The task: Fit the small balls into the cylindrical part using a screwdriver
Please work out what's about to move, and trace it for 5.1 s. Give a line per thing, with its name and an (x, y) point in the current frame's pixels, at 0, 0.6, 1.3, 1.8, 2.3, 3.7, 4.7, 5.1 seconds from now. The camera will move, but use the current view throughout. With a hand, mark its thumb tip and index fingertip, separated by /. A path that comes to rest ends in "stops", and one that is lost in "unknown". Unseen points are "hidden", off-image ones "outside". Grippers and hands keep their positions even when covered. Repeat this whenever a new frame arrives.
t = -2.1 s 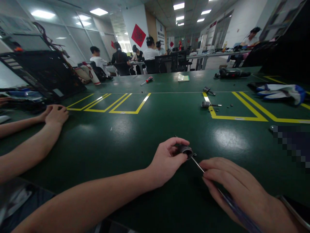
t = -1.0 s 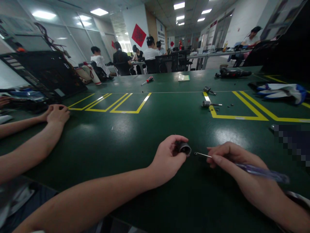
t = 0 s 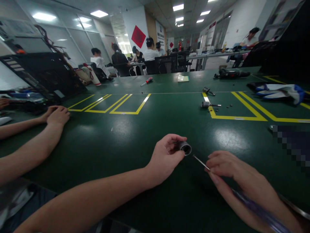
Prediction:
dark metal cylindrical part: (184, 148) (190, 155) (177, 136) (159, 102) (159, 104) (182, 155) (183, 156) (180, 150)
purple-handled screwdriver: (232, 192) (221, 191) (215, 200) (202, 180) (199, 158) (223, 157) (217, 152) (214, 150)
left hand: (186, 154)/(186, 142) (190, 158)/(198, 152) (176, 136)/(181, 131) (160, 104)/(160, 97) (158, 103)/(160, 96) (193, 162)/(186, 157) (192, 160)/(186, 157) (189, 152)/(182, 151)
right hand: (212, 174)/(206, 176) (205, 176)/(196, 176) (207, 186)/(196, 192) (200, 172)/(192, 181) (187, 158)/(189, 162) (213, 159)/(214, 161) (208, 150)/(209, 156) (205, 147)/(204, 154)

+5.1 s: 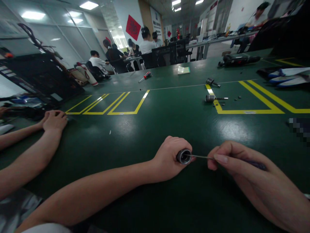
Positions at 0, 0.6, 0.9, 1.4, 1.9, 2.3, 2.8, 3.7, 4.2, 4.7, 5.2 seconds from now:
dark metal cylindrical part: (184, 156) (164, 109) (163, 109) (163, 111) (163, 111) (163, 111) (163, 111) (164, 112) (163, 109) stops
purple-handled screwdriver: (227, 161) (178, 104) (177, 106) (178, 104) (179, 105) (179, 107) (181, 108) (185, 108) (180, 108) (174, 113) (179, 108)
left hand: (194, 158)/(187, 156) (171, 110)/(167, 111) (171, 111)/(167, 110) (170, 113)/(167, 112) (171, 113)/(167, 112) (171, 113)/(167, 112) (169, 114)/(167, 112) (170, 117)/(169, 114) (167, 113)/(166, 109) (167, 114)/(169, 111) (170, 113)/(168, 110)
right hand: (216, 157)/(214, 164) (176, 102)/(179, 105) (177, 102)/(178, 105) (176, 102)/(178, 106) (175, 104)/(177, 107) (180, 103)/(182, 105) (184, 104)/(185, 105) (184, 105)/(186, 107) (174, 107)/(176, 110) (169, 114)/(170, 117) (179, 104)/(179, 108)

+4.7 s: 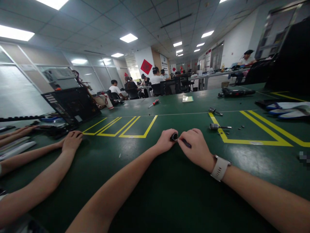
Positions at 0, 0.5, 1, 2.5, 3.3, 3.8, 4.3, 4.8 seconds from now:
dark metal cylindrical part: (174, 137) (174, 136) (173, 136) (173, 137) (172, 135) (173, 137) (171, 135) (159, 129)
purple-handled screwdriver: (184, 140) (188, 136) (187, 136) (187, 136) (187, 137) (186, 138) (187, 136) (171, 148)
left hand: (176, 140)/(178, 137) (178, 139)/(177, 137) (177, 139)/(176, 137) (176, 138)/(176, 137) (177, 138)/(176, 136) (178, 139)/(177, 138) (174, 138)/(174, 136) (161, 129)/(160, 128)
right hand: (179, 141)/(180, 145) (187, 133)/(188, 135) (184, 135)/(186, 138) (183, 134)/(186, 137) (185, 133)/(188, 136) (185, 134)/(187, 135) (187, 133)/(189, 136) (172, 157)/(169, 155)

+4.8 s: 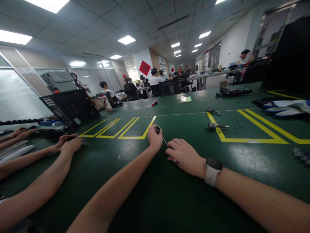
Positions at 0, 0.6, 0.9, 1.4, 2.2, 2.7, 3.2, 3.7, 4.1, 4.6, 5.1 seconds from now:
dark metal cylindrical part: (157, 129) (161, 130) (168, 133) (172, 139) (171, 138) (170, 137) (171, 138) (173, 139) (175, 141) (176, 161) (192, 208)
purple-handled screwdriver: (169, 149) (180, 140) (188, 136) (186, 138) (185, 137) (184, 137) (191, 136) (191, 135) (196, 134) (200, 131) (211, 156)
left hand: (159, 130)/(158, 129) (164, 131)/(162, 128) (170, 136)/(171, 132) (175, 140)/(174, 140) (173, 139)/(173, 139) (173, 138)/(174, 139) (169, 138)/(172, 138) (179, 144)/(179, 138) (181, 143)/(179, 143) (191, 164)/(189, 165) (227, 226)/(213, 225)
right hand: (170, 157)/(168, 156) (179, 143)/(176, 144) (185, 131)/(183, 138) (180, 136)/(180, 143) (183, 131)/(181, 137) (185, 130)/(184, 135) (188, 131)/(188, 137) (186, 133)/(186, 138) (195, 129)/(195, 133) (199, 127)/(200, 129) (207, 147)/(208, 153)

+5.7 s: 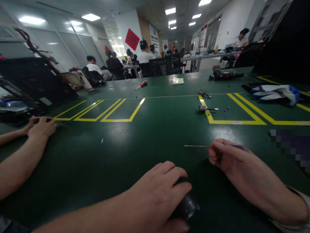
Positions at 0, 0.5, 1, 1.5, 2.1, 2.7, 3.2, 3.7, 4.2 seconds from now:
dark metal cylindrical part: (185, 203) (182, 182) (176, 170) (176, 175) (174, 178) (172, 173) (174, 173) (173, 172) (177, 177)
purple-handled screwdriver: (217, 147) (234, 192) (235, 212) (235, 209) (220, 232) (240, 204) (230, 198) outside outside
small dark metal ball: hidden (192, 206) (192, 206) (180, 176) hidden hidden hidden hidden hidden
small dark metal ball: hidden (189, 209) (189, 209) (189, 209) (189, 209) (189, 209) (189, 209) (186, 198) hidden
left hand: (188, 226)/(196, 196) (184, 198)/(185, 183) (182, 188)/(181, 162) (181, 188)/(185, 167) (180, 182)/(184, 172) (176, 178)/(182, 168) (179, 180)/(183, 166) (179, 182)/(179, 164) (183, 183)/(185, 170)
right hand: (216, 143)/(215, 149) (217, 172)/(234, 206) (208, 197)/(228, 227) (220, 220)/(217, 225) (210, 228)/outside (224, 192)/(234, 224) (209, 186)/(227, 216) (221, 230)/outside (210, 223)/outside

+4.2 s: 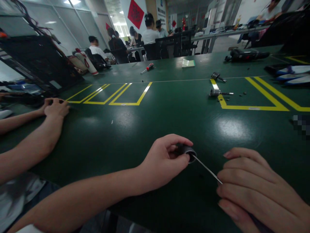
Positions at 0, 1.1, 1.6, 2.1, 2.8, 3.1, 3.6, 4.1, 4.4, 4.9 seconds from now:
dark metal cylindrical part: (187, 153) (186, 154) (186, 153) (182, 140) (187, 141) (189, 141) (189, 147) (186, 152) (186, 152) (182, 147)
purple-handled screwdriver: (234, 198) (223, 198) (221, 197) (250, 164) (247, 176) (246, 171) (246, 182) (243, 189) (255, 187) (256, 160)
small dark metal ball: (201, 175) (201, 175) (201, 175) (201, 175) (201, 175) (204, 176) (190, 146) hidden hidden hidden
left hand: (193, 158)/(195, 147) (190, 155)/(198, 146) (189, 154)/(197, 145) (188, 149)/(187, 131) (191, 150)/(189, 133) (192, 149)/(191, 134) (192, 154)/(194, 138) (188, 151)/(195, 144) (187, 150)/(195, 144) (183, 146)/(190, 138)
right hand: (223, 190)/(224, 208) (212, 191)/(211, 204) (210, 190)/(208, 203) (227, 150)/(241, 177) (222, 165)/(240, 194) (222, 158)/(240, 188) (230, 186)/(221, 185) (219, 190)/(216, 195) (236, 194)/(226, 190) (236, 158)/(229, 163)

